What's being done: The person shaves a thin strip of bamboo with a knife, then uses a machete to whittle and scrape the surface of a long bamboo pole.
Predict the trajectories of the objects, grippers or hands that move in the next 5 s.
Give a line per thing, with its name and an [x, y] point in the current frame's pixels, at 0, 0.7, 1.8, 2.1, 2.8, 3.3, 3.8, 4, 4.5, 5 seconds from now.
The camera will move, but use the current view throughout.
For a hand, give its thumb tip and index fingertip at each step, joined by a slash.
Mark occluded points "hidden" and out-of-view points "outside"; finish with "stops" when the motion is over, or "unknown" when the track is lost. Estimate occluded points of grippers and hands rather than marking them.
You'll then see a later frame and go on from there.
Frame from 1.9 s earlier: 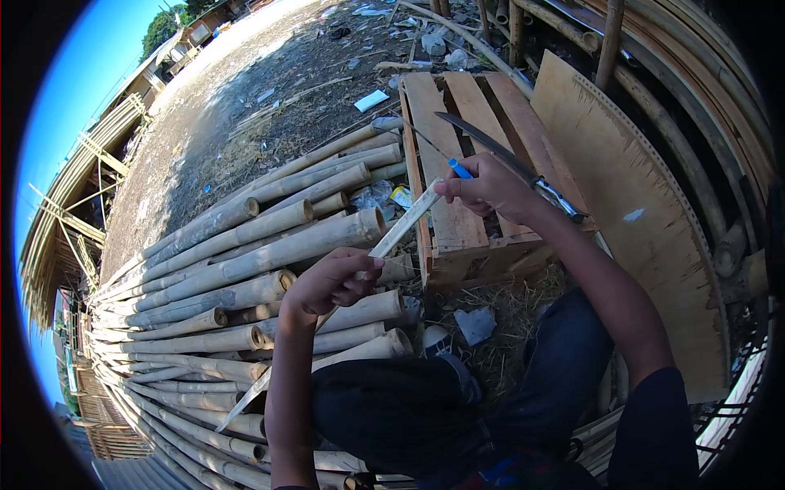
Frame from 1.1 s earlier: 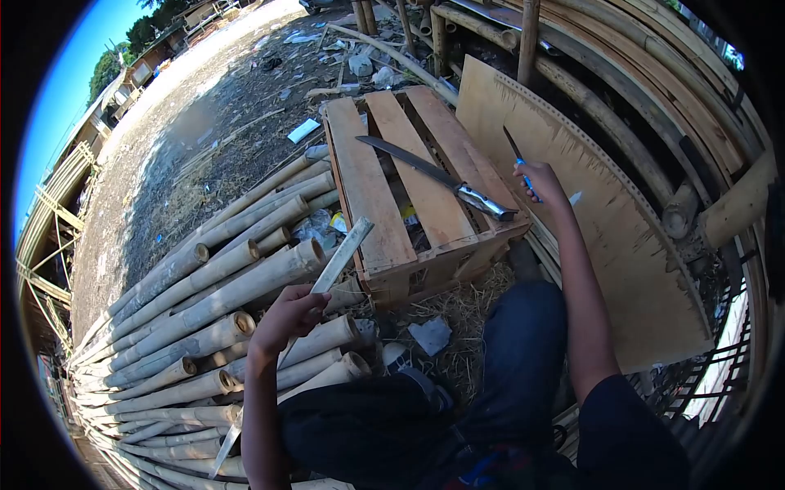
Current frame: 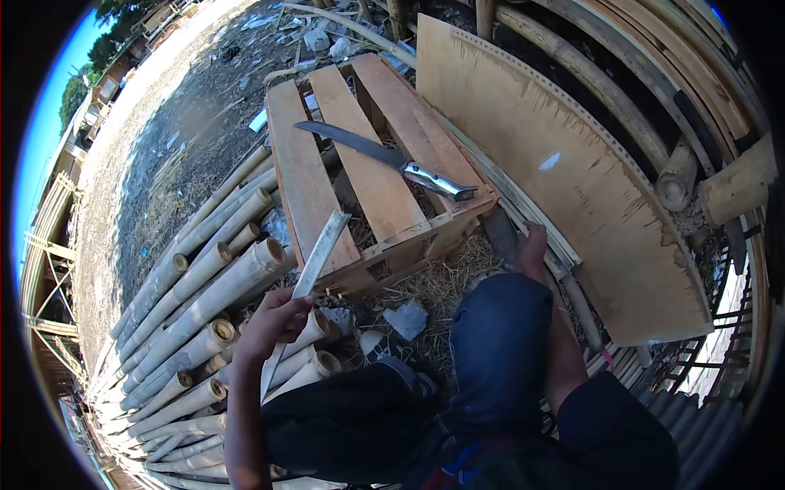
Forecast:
long thin bamboo strip: [277, 353] [268, 350] [262, 356] [244, 347] [235, 370] [234, 361] [227, 367] [223, 377] [218, 373] [213, 380]
machete with metal handle: [386, 156] [374, 145] [326, 198] [322, 191] [324, 204] [311, 239] [321, 241] [326, 232] [326, 223] [363, 189]
left hand: [309, 299]/[299, 313] [313, 283]/[313, 285] [280, 332]/[280, 315] [265, 307]/[260, 289] [270, 279]/[263, 267] [271, 281]/[261, 290] [269, 283]/[254, 294] [266, 289]/[259, 306] [260, 291]/[250, 303] [252, 297]/[247, 310]
right hand: [520, 227]/[524, 220] [413, 175]/[433, 172] [351, 232]/[375, 237] [352, 231]/[374, 235] [350, 243]/[377, 244] [333, 272]/[372, 264] [345, 274]/[378, 272] [349, 260]/[386, 261] [351, 251]/[391, 260] [369, 221]/[406, 242]

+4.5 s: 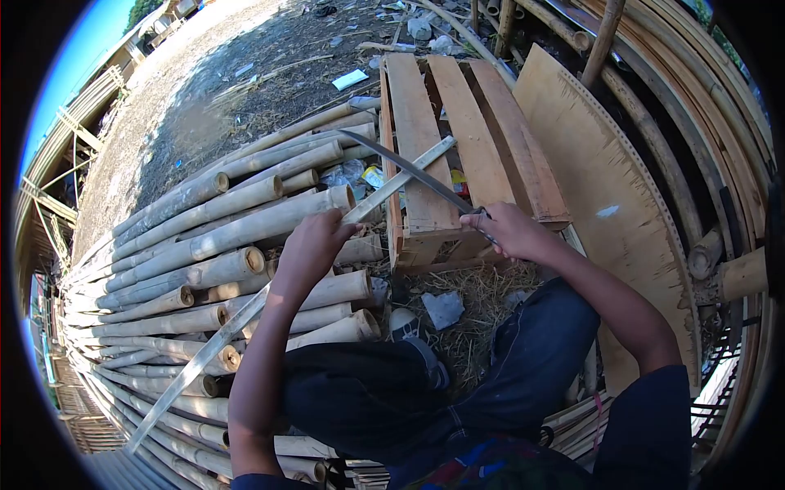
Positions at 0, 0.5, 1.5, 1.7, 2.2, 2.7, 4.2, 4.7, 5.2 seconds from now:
long thin bamboo strip: [265, 295] [255, 301] [234, 303] [238, 306] [237, 309] [237, 311] [243, 322] [241, 321] [234, 322]
machete with metal handle: [435, 186] [476, 170] [450, 174] [414, 201] [410, 211] [416, 201] [396, 219] [414, 205] [411, 206]
left hand: [358, 223]/[333, 233] [346, 225]/[326, 239] [326, 240]/[308, 251] [327, 241]/[309, 251] [327, 242]/[311, 255] [328, 245]/[311, 257] [327, 251]/[312, 251] [327, 249]/[308, 256] [319, 253]/[303, 263]
right hand: [465, 216]/[491, 237] [485, 197]/[505, 227] [473, 205]/[491, 234] [449, 235]/[479, 248] [452, 244]/[479, 256] [459, 238]/[481, 251] [438, 244]/[469, 258] [456, 232]/[484, 255] [455, 235]/[483, 253]

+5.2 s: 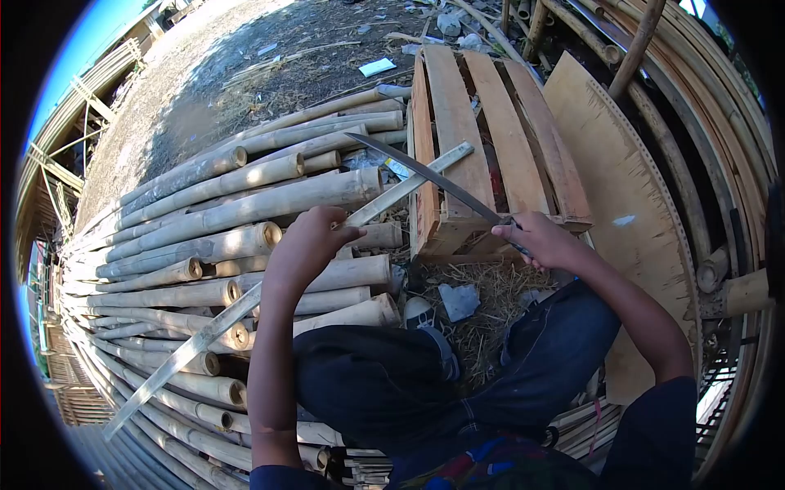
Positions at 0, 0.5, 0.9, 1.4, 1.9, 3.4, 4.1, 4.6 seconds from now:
machete with metal handle: [454, 190] [478, 168] [453, 189] [468, 179] [487, 172] [428, 209] [475, 170] [476, 172]
left hand: [357, 229]/[337, 238] [361, 229]/[340, 235] [356, 232]/[335, 239] [355, 235]/[333, 242] [353, 237]/[332, 231] [362, 240]/[339, 244] [365, 242]/[344, 247] [370, 243]/[356, 223]
right hand: [496, 222]/[518, 244] [507, 203]/[525, 226] [493, 224]/[514, 247] [499, 210]/[520, 238] [511, 203]/[523, 235] [475, 242]/[503, 254] [496, 207]/[517, 236] [498, 214]/[514, 236]

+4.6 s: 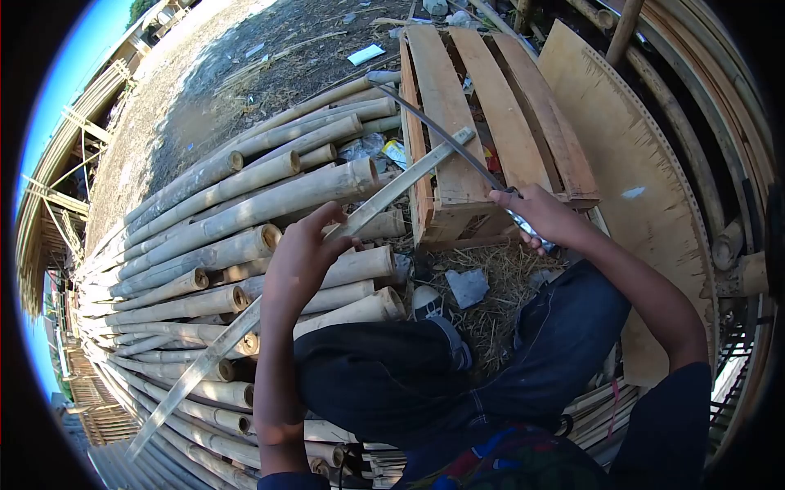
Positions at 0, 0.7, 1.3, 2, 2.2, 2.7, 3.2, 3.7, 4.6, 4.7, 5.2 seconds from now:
long thin bamboo strip: [255, 311] [252, 317] [252, 326] [258, 314] [259, 325] [253, 323] [250, 341] [254, 333] [254, 318] [254, 320] [256, 329]
machete with metal handle: [466, 154] [422, 199] [457, 168] [455, 178] [438, 193] [462, 168] [497, 142] [423, 200] [467, 166] [441, 190] [446, 192]
left hand: [357, 242]/[342, 221] [350, 249]/[338, 234] [351, 255]/[337, 242] [361, 245]/[348, 228] [360, 252]/[348, 237] [357, 258]/[349, 240] [344, 256]/[335, 244] stops
right hand: [494, 197]/[514, 220] [473, 238]/[499, 245] [494, 202]/[524, 225] [491, 217]/[522, 242] [481, 227]/[520, 243] [497, 203]/[528, 227] [514, 172]/[532, 205] [472, 236]/[502, 245] [501, 206]/[527, 234] [492, 230]/[523, 241] [493, 224]/[521, 238]

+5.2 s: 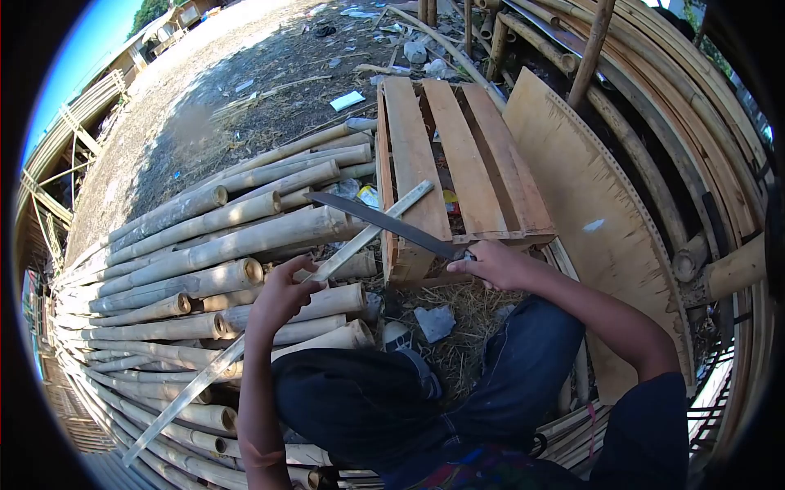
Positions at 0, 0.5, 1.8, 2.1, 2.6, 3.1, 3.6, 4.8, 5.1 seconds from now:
long thin bamboo strip: [240, 345] [245, 350] [235, 359] [238, 354] [236, 365] [241, 345] [239, 356] [241, 353] [236, 361]
machete with metal handle: [408, 233] [397, 242] [398, 234] [390, 246] [435, 196] [415, 213] [401, 229] [423, 210] [447, 199]
right hand: [449, 259]/[476, 271] [434, 269]/[463, 278] [434, 263]/[463, 272] [433, 277]/[460, 272] [454, 222]/[476, 252] [440, 247]/[470, 269] [438, 265]/[451, 247] [445, 242]/[473, 272] [461, 225]/[480, 255]

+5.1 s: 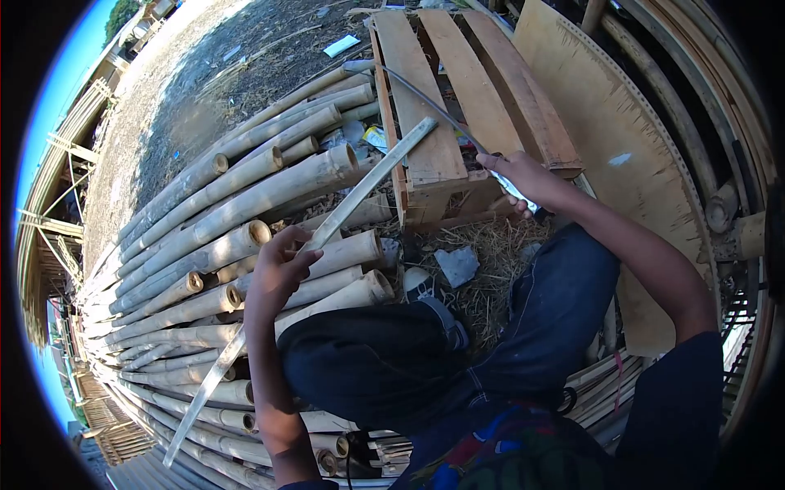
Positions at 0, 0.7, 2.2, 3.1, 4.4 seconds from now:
machete with metal handle: [459, 127] [408, 177] [459, 124] [424, 147] [448, 125]
right hand: [478, 155]/[502, 190] [454, 212]/[492, 224] [488, 158]/[513, 186] [466, 181]/[499, 191] [476, 155]/[498, 183]

